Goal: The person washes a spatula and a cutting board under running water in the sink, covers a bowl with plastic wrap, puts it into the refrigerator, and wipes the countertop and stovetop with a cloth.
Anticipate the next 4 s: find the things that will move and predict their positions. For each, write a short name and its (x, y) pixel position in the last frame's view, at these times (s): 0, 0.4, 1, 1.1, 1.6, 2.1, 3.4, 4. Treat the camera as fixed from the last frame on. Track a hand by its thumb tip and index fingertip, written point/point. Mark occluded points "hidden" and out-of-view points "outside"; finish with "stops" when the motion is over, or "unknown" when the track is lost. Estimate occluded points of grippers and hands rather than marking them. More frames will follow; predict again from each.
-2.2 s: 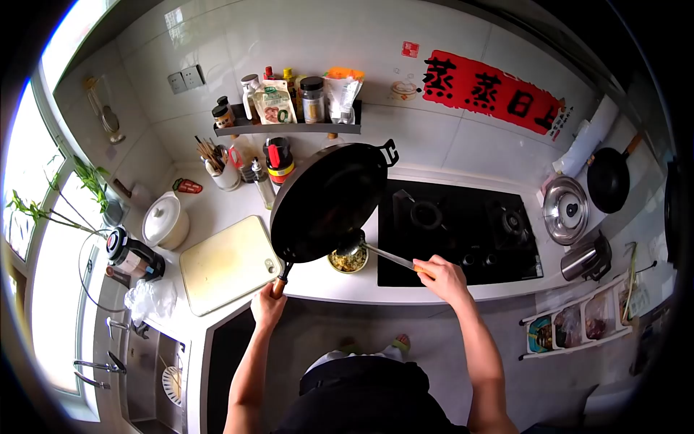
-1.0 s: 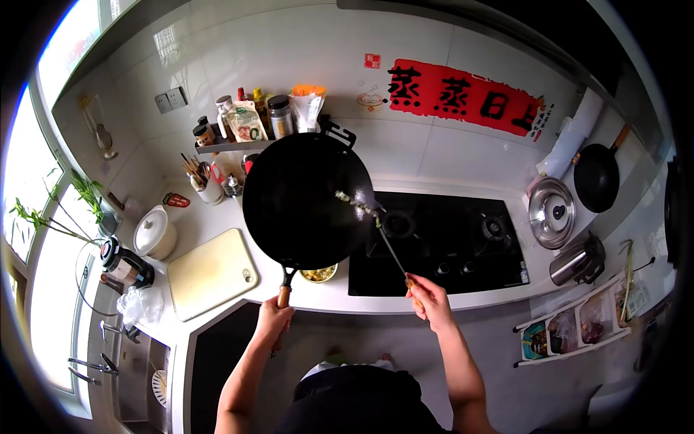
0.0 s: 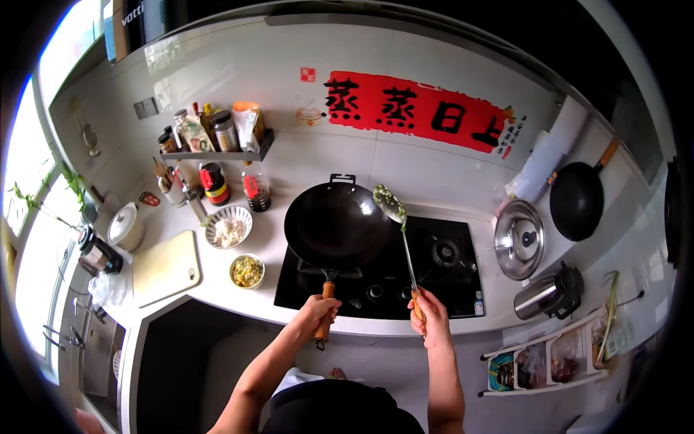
metal spatula with wooden handle: (408, 252) (359, 244) (154, 252) (136, 255) (119, 231) (125, 217) (92, 258) (88, 389)
metal spoon: hidden hidden hidden hidden hidden hidden (115, 203) (79, 324)
left hand: (340, 302)/(335, 304) (331, 294)/(322, 289) (163, 279)/(175, 283) (145, 278)/(155, 281) (122, 248)/(124, 255) (125, 230)/(126, 235) (93, 276)/(94, 282) (95, 396)/(98, 397)
right hand: (420, 297)/(413, 288) (381, 289)/(371, 285) (170, 286)/(174, 264) (150, 287)/(153, 269) (157, 226)/(159, 223) (161, 171)/(162, 170) (120, 185)/(123, 185) (79, 325)/(80, 327)

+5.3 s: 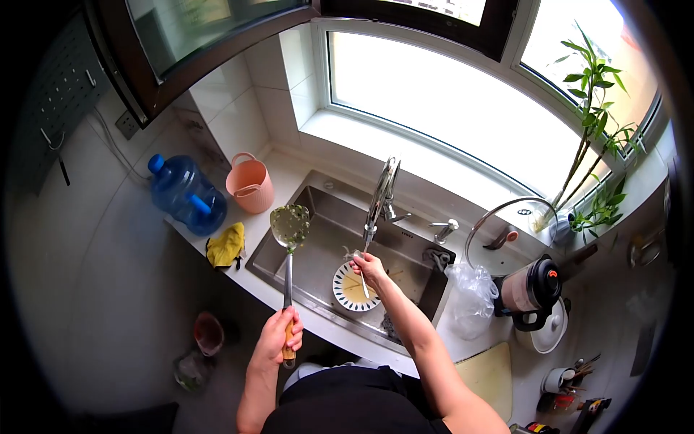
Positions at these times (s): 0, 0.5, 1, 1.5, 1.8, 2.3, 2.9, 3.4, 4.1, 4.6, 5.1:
metal spatula with wooden handle: (288, 278) (292, 281) (299, 283) (303, 283) (305, 284) (296, 285) (284, 312) (377, 429) outside outside outside
metal spoon: (361, 272) (365, 273) (357, 252) (391, 242) (399, 215) (391, 299) (386, 314) outside outside outside outside
left hand: (288, 308)/(295, 319) (292, 312)/(300, 324) (297, 313)/(303, 325) (302, 311)/(307, 322) (305, 312)/(310, 323) (292, 311)/(295, 320) (267, 333)/(263, 340) (347, 432)/(334, 432) outside outside outside
right hand: (355, 252)/(352, 255) (356, 250)/(352, 253) (354, 254)/(358, 241) (395, 245)/(395, 244) (400, 216)/(402, 216) (392, 301)/(394, 303) (391, 324)/(392, 323) outside outside outside outside

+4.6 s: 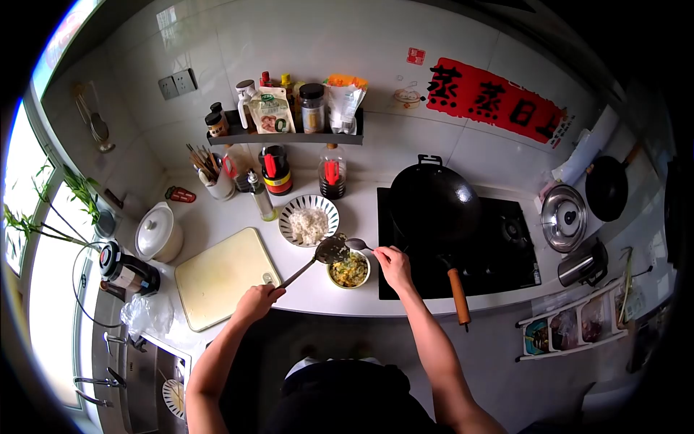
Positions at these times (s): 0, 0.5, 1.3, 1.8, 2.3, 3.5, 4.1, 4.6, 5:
metal spatula with wooden handle: (300, 272) (301, 270) (308, 267) (316, 268) (320, 269) (314, 269) (327, 272) (329, 269) (324, 273)
metal spoon: (365, 247) (360, 256) (363, 264) (359, 256) (361, 250) (363, 262) (366, 264) (367, 266) (368, 256)
left hand: (283, 291)/(273, 300) (283, 290)/(272, 297) (291, 288)/(280, 293) (299, 289)/(288, 295) (303, 289)/(291, 295) (297, 289)/(285, 295) (312, 289)/(301, 294) (313, 287)/(302, 295) (306, 293)/(296, 299)
right hand: (377, 251)/(377, 250) (372, 259)/(372, 258) (372, 265)/(372, 265) (370, 256)/(370, 257) (371, 252)/(369, 253) (373, 263)/(374, 262) (374, 266)/(375, 264) (375, 268)/(376, 267) (378, 258)/(377, 257)

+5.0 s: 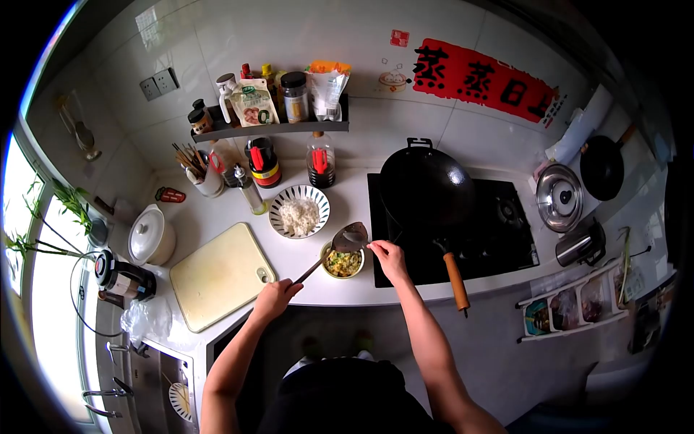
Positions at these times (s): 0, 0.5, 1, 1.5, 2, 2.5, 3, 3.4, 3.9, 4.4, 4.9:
metal spatula with wooden handle: (317, 265) (308, 268) (305, 271) (310, 273) (311, 278) (320, 280) (317, 277) (314, 277) (316, 280) (316, 280) (308, 287)
metal spoon: (361, 244) (359, 245) (356, 246) (352, 249) (364, 270) (347, 273) (345, 262) (346, 257) (341, 261) (349, 263) (357, 261)
left hand: (300, 286)/(290, 293) (291, 290)/(281, 296) (289, 294)/(278, 300) (294, 295)/(283, 302) (293, 307)/(286, 307) (311, 315)/(307, 311) (310, 310)/(305, 309) (306, 310)/(299, 308) (308, 311)/(301, 309) (307, 312)/(302, 312) (297, 318)/(292, 321)
right hand: (371, 246)/(371, 245) (372, 249)/(371, 248) (367, 248)/(366, 248) (362, 252)/(363, 250) (374, 274)/(374, 274) (361, 280)/(360, 278) (359, 270)/(359, 269) (356, 266)/(357, 264) (352, 269)/(354, 266) (359, 270)/(360, 269) (362, 267)/(364, 267)

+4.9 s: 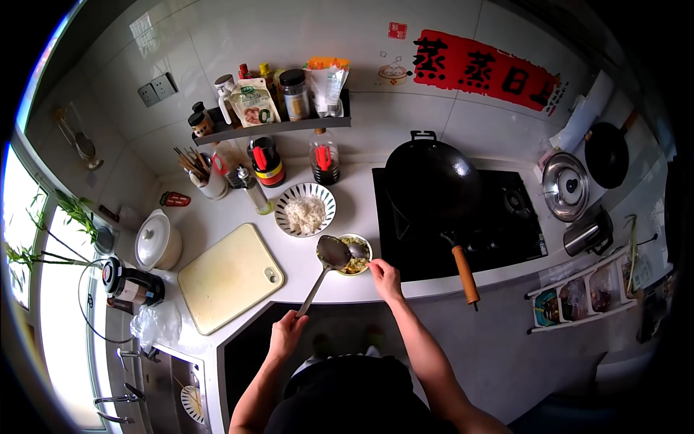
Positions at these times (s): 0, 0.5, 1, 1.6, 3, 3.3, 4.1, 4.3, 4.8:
metal spatula with wooden handle: (317, 285) (322, 290) (322, 291) (326, 291) (219, 387) outside (164, 431) (158, 426) (154, 420)
metal spoon: (364, 257) (355, 250) (349, 254) (359, 257) (362, 259) (366, 269) stops
left hand: (306, 317)/(301, 321) (307, 321)/(300, 322) (309, 320)/(301, 322) (312, 322)/(304, 325) (240, 408)/(248, 409) outside outside/(170, 431) (162, 429)/(164, 425) (155, 421)/(158, 417)
right hand: (370, 263)/(372, 263) (362, 258)/(363, 259) (358, 262)/(359, 262) (369, 261)/(370, 262) (371, 263)/(374, 264) (301, 303)/(306, 293) (136, 392)/(124, 389) (129, 391)/(128, 390) (130, 391)/(129, 390)

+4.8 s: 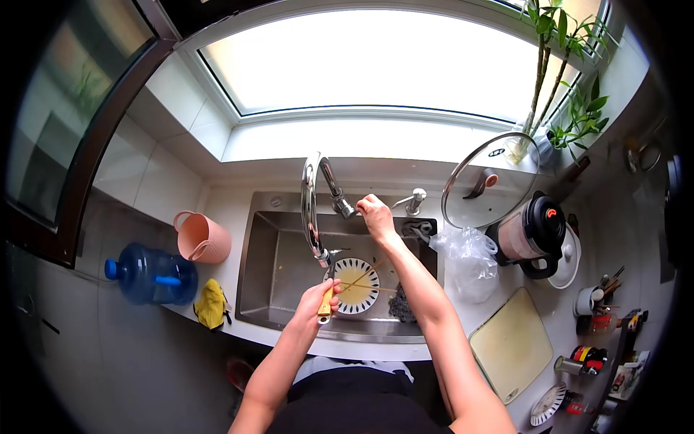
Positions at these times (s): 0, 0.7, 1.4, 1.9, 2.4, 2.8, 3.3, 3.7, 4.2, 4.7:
metal spatula with wooden handle: (330, 273) (335, 263) (342, 259) (338, 276) (323, 289) (324, 285) (328, 289) (318, 291) (313, 290) (312, 295)
dark gray scrubbing cloth: (401, 305) (401, 305) (404, 292) (397, 294) (339, 276) (365, 260) (351, 257) (338, 270) (341, 263) (345, 261)
left hand: (330, 279)/(339, 282) (331, 267)/(341, 272) (343, 267)/(348, 271) (330, 295)/(337, 297) (319, 301)/(318, 309) (311, 305)/(310, 313) (308, 305)/(300, 312) (301, 305)/(292, 309) (297, 305)/(286, 309) (293, 308)/(283, 311)
right hand: (358, 207)/(359, 206) (358, 209)/(359, 206) (397, 307)/(403, 286) (394, 307)/(397, 283) (341, 292)/(329, 277) (372, 277)/(364, 259) (356, 265)/(348, 255) (343, 271)/(331, 263) (343, 270)/(333, 258) (351, 266)/(345, 250)

